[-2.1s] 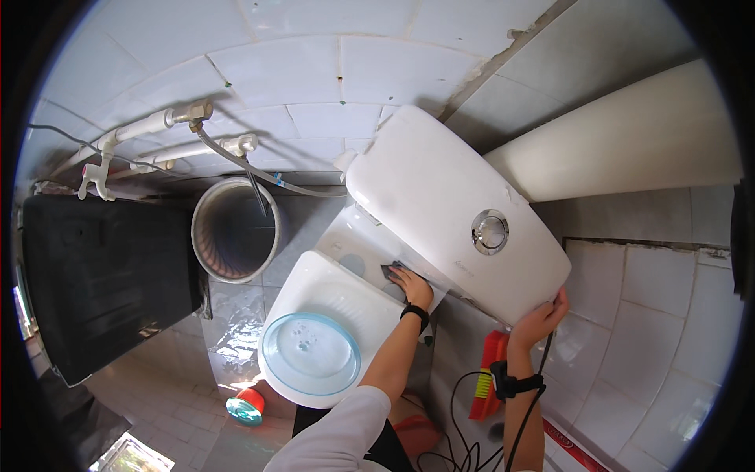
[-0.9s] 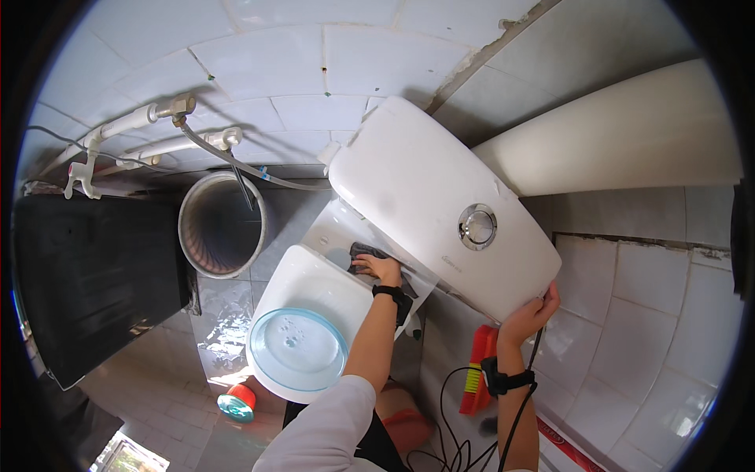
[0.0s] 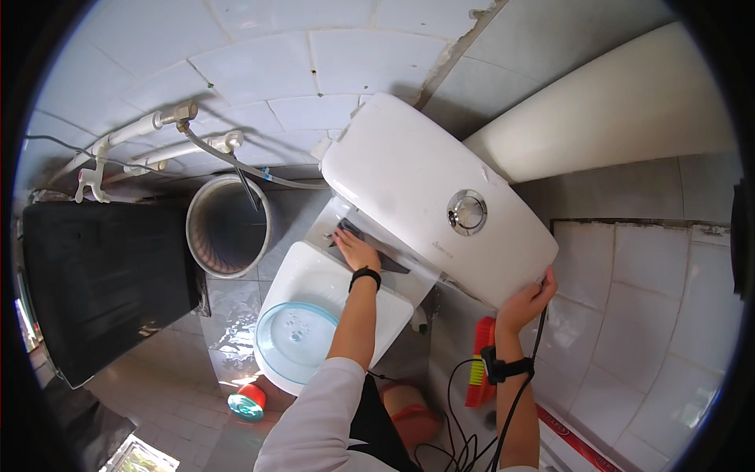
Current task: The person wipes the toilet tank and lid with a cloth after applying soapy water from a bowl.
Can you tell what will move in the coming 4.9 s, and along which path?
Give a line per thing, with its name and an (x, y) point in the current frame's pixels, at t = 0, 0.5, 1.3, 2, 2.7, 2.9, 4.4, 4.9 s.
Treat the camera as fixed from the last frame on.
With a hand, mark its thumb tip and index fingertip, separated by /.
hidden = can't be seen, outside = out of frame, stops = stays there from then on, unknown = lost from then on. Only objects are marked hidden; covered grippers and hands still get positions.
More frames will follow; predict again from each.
gray cloth: (352, 232) (355, 248) (419, 284) (314, 334) (310, 343) (305, 346) (265, 320) (345, 280)
translucent blue plastic bowl: (300, 342) (300, 342) (300, 342) (300, 342) (300, 342) (300, 342) (211, 408) (213, 397)
left hand: (361, 246)/(345, 232) (372, 259)/(347, 249) (432, 299)/(419, 292) (319, 358)/(310, 349) (285, 360)/(277, 357) (284, 358)/(280, 362) (226, 439)/(223, 443) (222, 426)/(219, 430)
right hand: (537, 285)/(548, 266) (534, 281)/(545, 263) (536, 280)/(545, 262) (539, 261)/(547, 248) (422, 294)/(429, 279) (302, 351)/(295, 337) (272, 341)/(257, 334) (335, 310)/(328, 297)

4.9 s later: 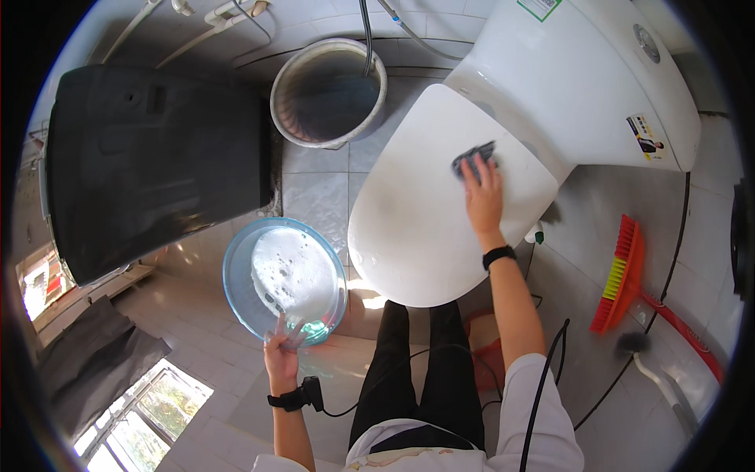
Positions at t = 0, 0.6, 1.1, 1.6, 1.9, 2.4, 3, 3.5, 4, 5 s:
gray cloth: (473, 159) (440, 231) (472, 210) (501, 191) (494, 200) (390, 211) (359, 190) (357, 231) (368, 207) (457, 114)
translucent blue plastic bowl: (284, 281) (290, 278) (306, 266) (313, 268) (306, 271) (301, 270) (323, 255) (338, 243) (303, 240) (275, 267)
left hand: (282, 336)/(277, 341) (279, 332)/(273, 331) (283, 318)/(279, 307) (288, 321)/(284, 298) (287, 323)/(281, 299) (287, 327)/(282, 303) (306, 308)/(299, 289) (318, 294)/(315, 278) (296, 295)/(290, 278) (277, 326)/(268, 319)
right hand: (468, 183)/(465, 162) (449, 256)/(439, 240) (465, 238)/(463, 216) (492, 214)/(493, 192) (478, 224)/(480, 202) (397, 237)/(383, 222) (377, 204)/(363, 191) (362, 245)/(356, 239) (367, 183)/(355, 192) (459, 140)/(452, 122)

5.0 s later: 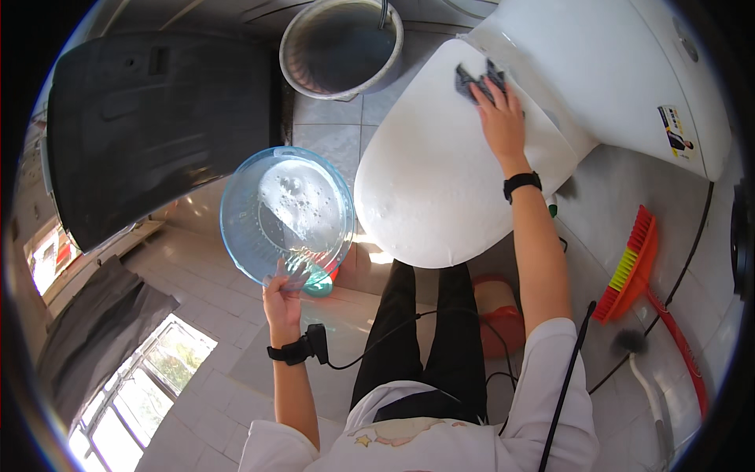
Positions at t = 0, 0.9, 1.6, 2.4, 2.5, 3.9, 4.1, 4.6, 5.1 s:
gray cloth: (479, 80) (442, 160) (410, 228) (441, 82) (400, 130) (399, 218) (400, 143) (490, 69) (522, 99)
translucent blue plastic bowl: (287, 218) (299, 219) (295, 217) (286, 228) (287, 227) (301, 206) (296, 204) (307, 191) (319, 183)
left hand: (285, 278)/(276, 271) (294, 279)/(285, 273) (289, 277)/(282, 270) (284, 286)/(278, 275) (284, 285)/(278, 272) (291, 272)/(282, 250) (290, 271)/(282, 254) (298, 256)/(292, 243) (307, 250)/(301, 233)
right hand: (480, 105)/(474, 87) (446, 186)/(439, 165) (421, 244)/(404, 232) (441, 108)/(431, 92) (413, 152)/(398, 137) (415, 235)/(401, 222) (410, 166)/(396, 148) (492, 72)/(498, 84) (523, 99)/(528, 111)

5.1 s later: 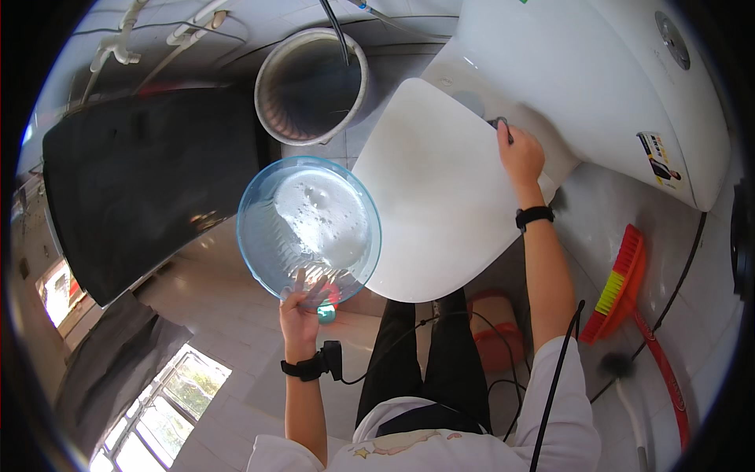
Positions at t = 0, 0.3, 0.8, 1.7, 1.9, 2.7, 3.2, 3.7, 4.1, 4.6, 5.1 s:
gray cloth: (500, 125) (441, 86) (373, 221) (423, 185) (338, 248) (343, 291) (339, 260) (406, 191) (421, 173) (375, 239) (440, 104)
translucent blue plastic bowl: (309, 230) (305, 249) (313, 269) (331, 269) (336, 269) (323, 267) (314, 266) (323, 263) (319, 276) (301, 287) (291, 284)
left hand: (303, 295)/(298, 276) (302, 311)/(295, 289) (311, 326)/(306, 308) (332, 314)/(326, 313) (335, 310)/(330, 310) (326, 307)/(323, 301) (324, 308)/(320, 308) (329, 304)/(328, 307) (324, 318)/(319, 319) (310, 334)/(302, 327) (299, 335)/(293, 328)
right hand: (501, 125)/(508, 136) (439, 105)/(441, 88) (374, 253)/(366, 243) (428, 182)/(429, 169) (342, 245)/(339, 232) (327, 279)/(333, 283) (325, 227)/(315, 250) (399, 157)/(386, 176) (419, 174)/(426, 159) (378, 258)/(364, 249) (435, 129)/(427, 110)

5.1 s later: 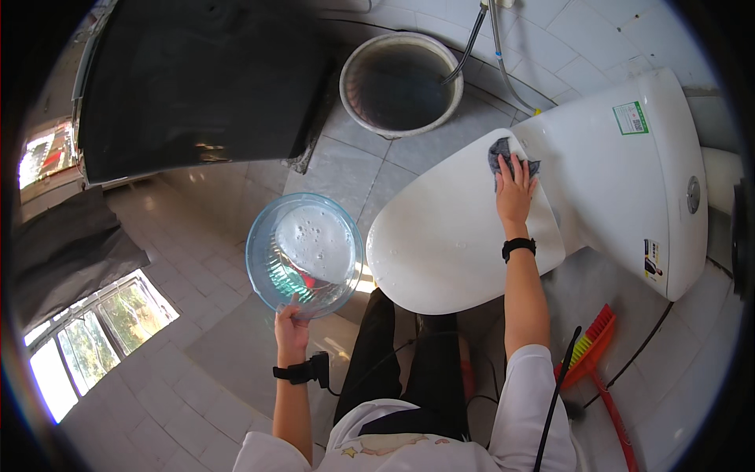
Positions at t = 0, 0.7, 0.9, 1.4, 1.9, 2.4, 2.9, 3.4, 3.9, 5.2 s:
gray cloth: (508, 160) (460, 244) (548, 226) (412, 284) (501, 153) (390, 243) (384, 234) (398, 208) (388, 285) (432, 282)
translucent blue plastic bowl: (304, 255) (315, 256) (317, 252) (320, 250) (308, 249) (302, 254) (301, 261) (279, 262) (293, 240) (337, 228)
left hand: (294, 309)/(288, 299) (301, 310)/(294, 290) (301, 305)/(295, 293) (301, 302)/(296, 291) (294, 303)/(288, 284) (292, 309)/(283, 290) (290, 315)/(284, 300) (270, 310)/(266, 300) (270, 288)/(270, 272) (307, 276)/(302, 256)
right hand: (495, 177)/(497, 160) (459, 264)/(452, 251) (532, 238)/(540, 223) (411, 301)/(402, 289) (488, 174)/(485, 158) (402, 263)/(384, 256) (386, 255)/(376, 245) (374, 221)/(380, 219) (387, 298)/(385, 288) (421, 284)/(423, 261)

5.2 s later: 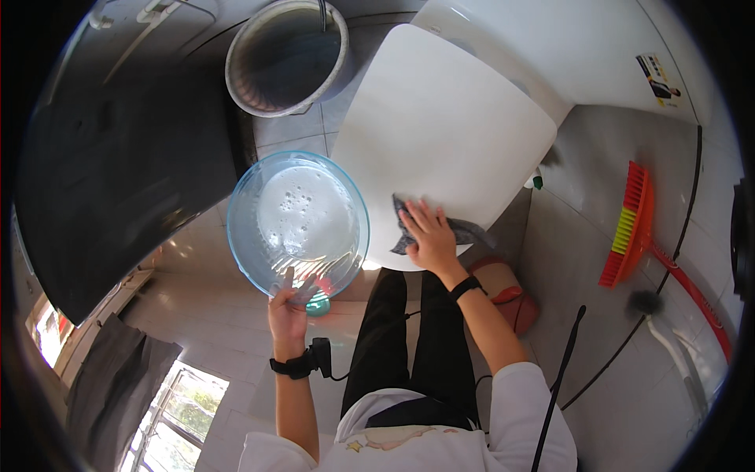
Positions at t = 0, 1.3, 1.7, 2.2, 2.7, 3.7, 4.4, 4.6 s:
gray cloth: (427, 228) (474, 108) (407, 218) (320, 172) (328, 199) (414, 112) (431, 60) (442, 105)
translucent blue plastic bowl: (298, 227) (266, 234) (279, 229) (285, 233) (302, 217) (260, 244) (259, 253) (260, 256)
left hand: (292, 291)/(283, 272) (271, 302)/(262, 293) (278, 299)/(270, 278) (282, 301)/(270, 277) (288, 289)/(279, 267) (260, 307)/(250, 290) (264, 315)/(255, 299) (266, 317)/(257, 303)
right hand: (417, 237)/(404, 211) (447, 119)/(445, 96) (371, 245)/(359, 232) (321, 173)/(312, 155) (325, 229)/(321, 211) (397, 139)/(381, 119) (419, 78)/(410, 57) (429, 127)/(423, 105)

